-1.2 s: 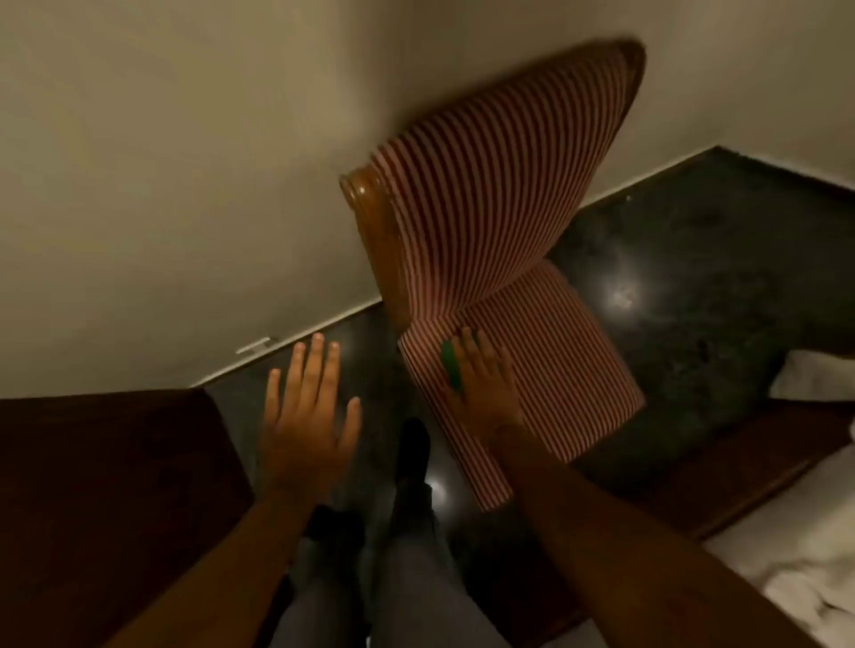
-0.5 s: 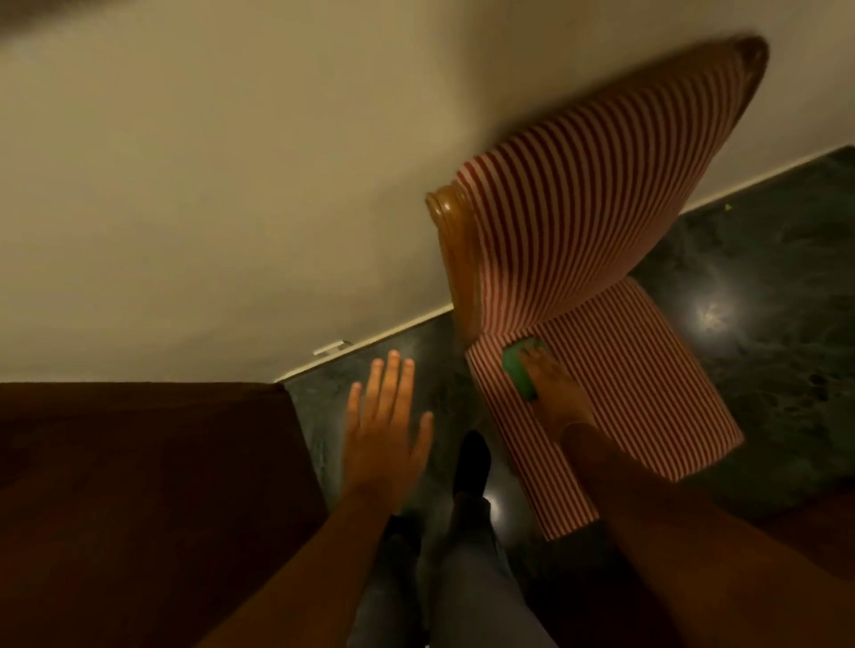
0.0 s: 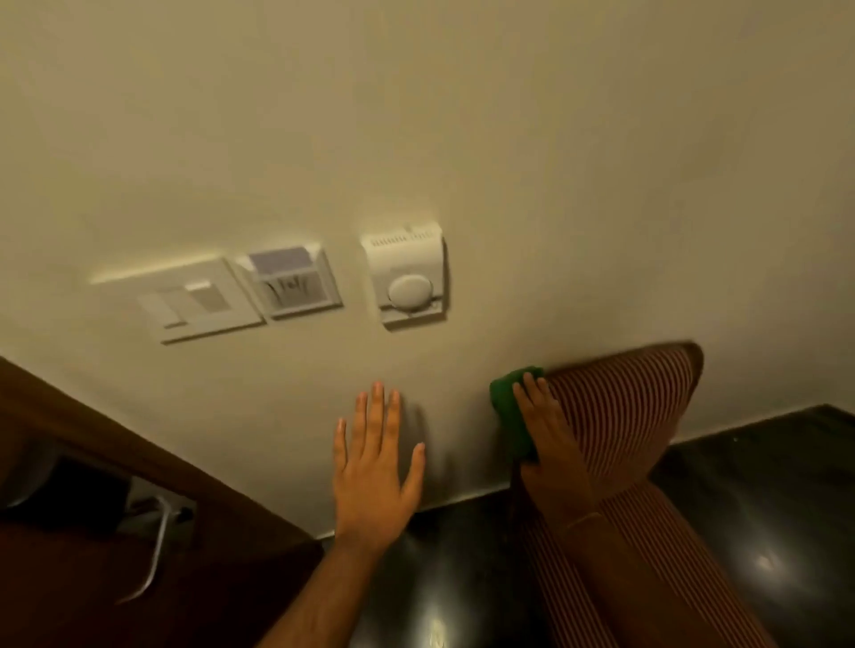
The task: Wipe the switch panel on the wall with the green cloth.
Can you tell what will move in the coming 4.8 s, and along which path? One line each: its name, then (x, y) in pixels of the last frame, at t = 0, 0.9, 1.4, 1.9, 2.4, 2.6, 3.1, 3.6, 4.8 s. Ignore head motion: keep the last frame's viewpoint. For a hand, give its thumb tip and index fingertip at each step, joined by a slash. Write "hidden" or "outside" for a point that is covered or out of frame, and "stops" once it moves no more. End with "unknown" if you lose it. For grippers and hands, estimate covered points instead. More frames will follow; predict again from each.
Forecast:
green cloth: (518, 408) (327, 312) (324, 315) (318, 315) (325, 324) (318, 322) (306, 321) (331, 316) (326, 316)
left hand: (412, 442)/(382, 389) (197, 273)/(106, 208) (202, 283)/(126, 223) (196, 281)/(127, 221) (195, 279)/(125, 221) (194, 278)/(124, 221) (192, 276)/(121, 220) (189, 276)/(120, 219) (184, 284)/(121, 223)
right hand: (533, 453)/(522, 386) (328, 338)/(304, 285) (318, 330)/(313, 290) (309, 325)/(311, 292) (313, 334)/(314, 301) (304, 332)/(307, 293) (294, 335)/(291, 296) (321, 327)/(328, 288) (316, 331)/(320, 287)

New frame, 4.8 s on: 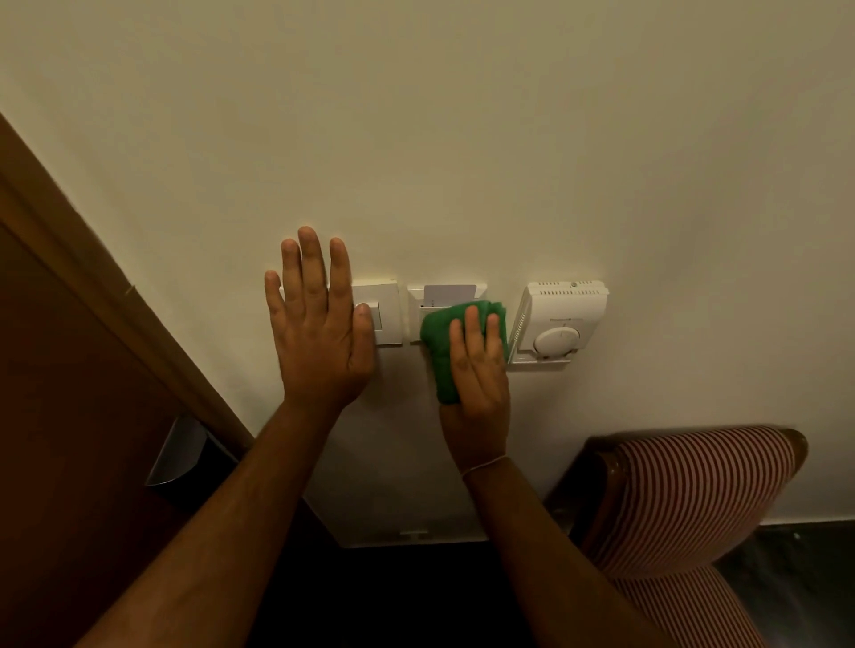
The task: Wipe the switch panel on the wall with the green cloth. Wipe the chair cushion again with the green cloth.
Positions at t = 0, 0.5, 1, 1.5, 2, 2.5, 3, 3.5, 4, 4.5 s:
green cloth: (462, 347) (445, 347) (434, 355) (450, 350) (475, 352) (429, 378) (470, 409) (609, 545) (659, 627) (628, 619)
left hand: (354, 300)/(320, 238) (354, 297)/(319, 237) (355, 296)/(319, 237) (363, 295)/(328, 235) (363, 296)/(327, 237) (364, 295)/(326, 235) (370, 402)/(327, 341) (516, 561)/(502, 501) (586, 618)/(576, 566) (562, 601)/(555, 552)
right hand: (443, 358)/(469, 320) (429, 358)/(446, 321) (418, 361)/(425, 324) (436, 358)/(449, 320) (467, 367)/(482, 325) (420, 388)/(417, 350) (452, 420)/(461, 379) (606, 575)/(593, 518) outside/(643, 603) outside/(609, 594)

